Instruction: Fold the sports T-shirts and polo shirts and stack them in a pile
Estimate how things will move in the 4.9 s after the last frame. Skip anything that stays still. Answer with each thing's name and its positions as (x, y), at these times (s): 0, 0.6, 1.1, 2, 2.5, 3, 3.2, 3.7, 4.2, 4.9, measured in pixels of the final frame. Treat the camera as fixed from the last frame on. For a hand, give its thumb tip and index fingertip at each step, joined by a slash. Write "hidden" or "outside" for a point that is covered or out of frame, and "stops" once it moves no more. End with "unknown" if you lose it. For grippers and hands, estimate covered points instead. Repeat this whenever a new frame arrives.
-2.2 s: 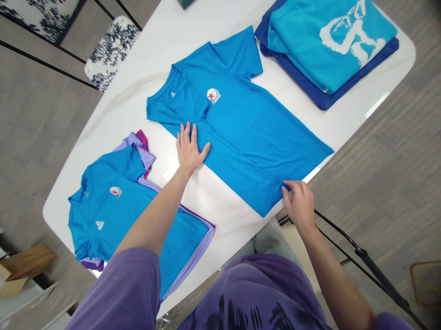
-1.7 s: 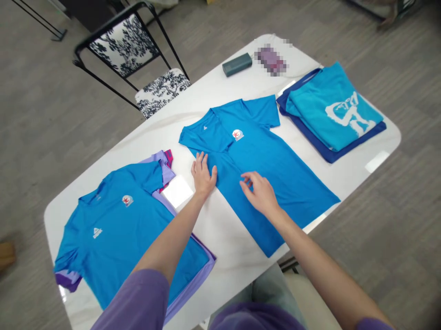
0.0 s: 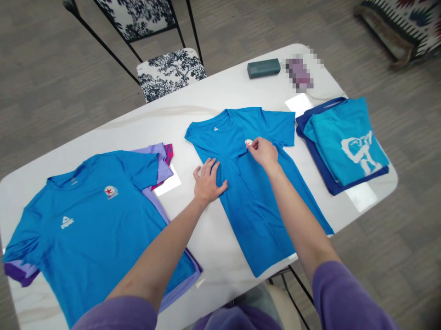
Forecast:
blue sports T-shirt: (254, 183) (278, 183) (289, 186) (256, 191) (246, 191) (250, 190) (250, 190) (247, 192) (250, 196) (253, 193)
left hand: (226, 182)/(221, 163) (264, 138)/(258, 134) (304, 124)/(295, 121) (230, 134)/(222, 140) unknown
right hand: (248, 145)/(251, 147) (338, 225)/(340, 221) (350, 230)/(349, 230) (310, 261)/(307, 259) (295, 268)/(290, 262) (290, 254)/(288, 247) (290, 254)/(287, 248) (289, 252)/(286, 247) (281, 238)/(283, 221) (281, 238)/(286, 220)

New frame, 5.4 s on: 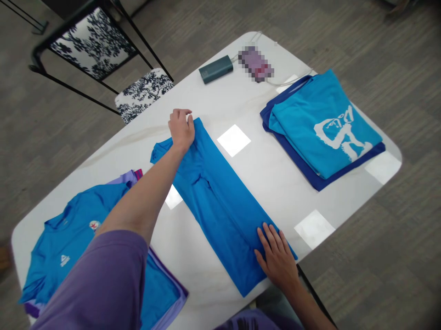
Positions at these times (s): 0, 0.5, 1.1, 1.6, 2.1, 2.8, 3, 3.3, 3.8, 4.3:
blue sports T-shirt: (220, 204) (219, 205) (218, 213) (219, 224) (201, 287) (192, 181) (195, 181) (198, 182) (164, 254) hidden
left hand: (198, 121)/(194, 114) (215, 133)/(203, 114) (219, 269)/(203, 255) (244, 325)/outside outside (159, 170)/(154, 167) (158, 169)/(149, 167) (160, 169)/(155, 171) outside/(86, 281) unknown
right hand: (259, 250)/(258, 231) (259, 252)/(258, 232) (284, 268)/(285, 242) (302, 308)/(302, 296) outside (185, 155)/(185, 143) (195, 146)/(199, 131) (198, 147)/(198, 141) (211, 235)/(227, 212) unknown

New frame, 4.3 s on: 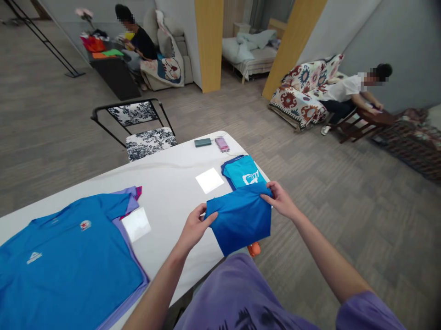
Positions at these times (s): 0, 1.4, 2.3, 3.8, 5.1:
blue sports T-shirt: (241, 218) (240, 177) stops
blue sports T-shirt: (72, 275) (72, 275) (73, 272) (187, 204) (178, 192)
left hand: (216, 214)/(216, 209) (143, 303)/(144, 306) (103, 300)/(109, 298) (230, 213)/(229, 213) (168, 222)/(158, 214)
right hand: (262, 198)/(265, 190) (219, 186)/(221, 182) (96, 205)/(106, 201) (211, 156)/(211, 156) (205, 203)/(205, 191)

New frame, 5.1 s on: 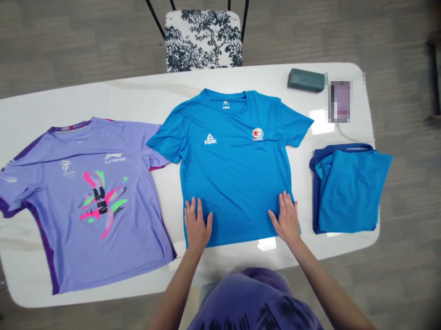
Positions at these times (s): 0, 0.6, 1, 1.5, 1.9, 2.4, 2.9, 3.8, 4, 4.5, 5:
blue sports T-shirt: (234, 170) (241, 178) (241, 183) (242, 182) (241, 183) (243, 191) (261, 190) (257, 189) (255, 192) (252, 188) (253, 188)
left hand: (212, 215)/(200, 199) (215, 241)/(200, 225) (182, 219)/(170, 204) (155, 148)/(150, 148) (158, 150)/(153, 146) (174, 128)/(170, 128) (250, 120)/(244, 118) (224, 182)/(217, 164) (227, 182)/(220, 162) (225, 180)/(222, 162) (224, 180)/(221, 162)
right hand: (272, 211)/(282, 194) (265, 233)/(281, 217) (240, 251)/(250, 239) (190, 255)/(196, 251) (193, 262)/(193, 259) (209, 274)/(205, 266) (252, 256)/(254, 246) (251, 221)/(252, 213) (259, 151)/(259, 144) (251, 118)/(254, 120) (255, 121)/(257, 118)

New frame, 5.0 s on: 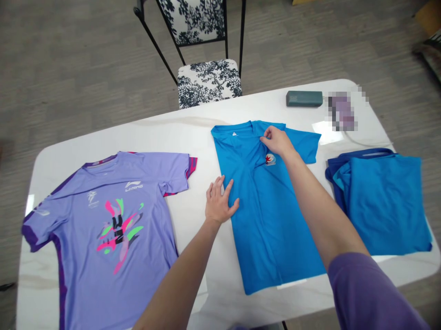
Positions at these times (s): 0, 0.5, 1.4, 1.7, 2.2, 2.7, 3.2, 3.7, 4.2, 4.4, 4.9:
blue sports T-shirt: (269, 206) (269, 206) (268, 205) (265, 203) (264, 203) (265, 200) (269, 200) (275, 210) (284, 216) stops
left hand: (237, 199)/(233, 181) (237, 200)/(233, 181) (238, 203)/(233, 182) (237, 202)/(232, 181) (237, 202)/(232, 181) (239, 203)/(233, 181) (245, 207)/(234, 183) (246, 208)/(236, 185) (336, 152)/(329, 146) (323, 152)/(325, 146) unknown
right hand: (262, 139)/(263, 137) (263, 169)/(262, 159) (225, 132)/(228, 129) (210, 133)/(217, 131) (207, 129)/(209, 124) (230, 157)/(233, 137) (261, 285)/(267, 264) (287, 298)/(291, 280) (354, 268)/(354, 266) (354, 272)/(352, 271) (344, 293)/(341, 287)

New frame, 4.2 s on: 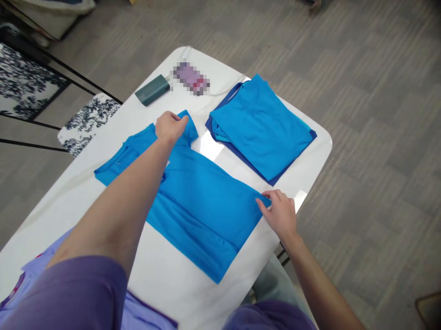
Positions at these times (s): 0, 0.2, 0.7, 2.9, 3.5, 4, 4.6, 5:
blue sports T-shirt: (193, 202) (198, 195) (181, 203) (177, 212) (172, 206) (170, 212) (168, 223) (181, 291)
left hand: (188, 120)/(178, 120) (194, 123)/(187, 119) unknown
right hand: (259, 199)/(263, 196) (263, 202)/(264, 201) (248, 230)/(246, 226) (205, 244)/(200, 222) (205, 248)/(202, 222) (217, 268)/(208, 245) (238, 261)/(240, 257) outside

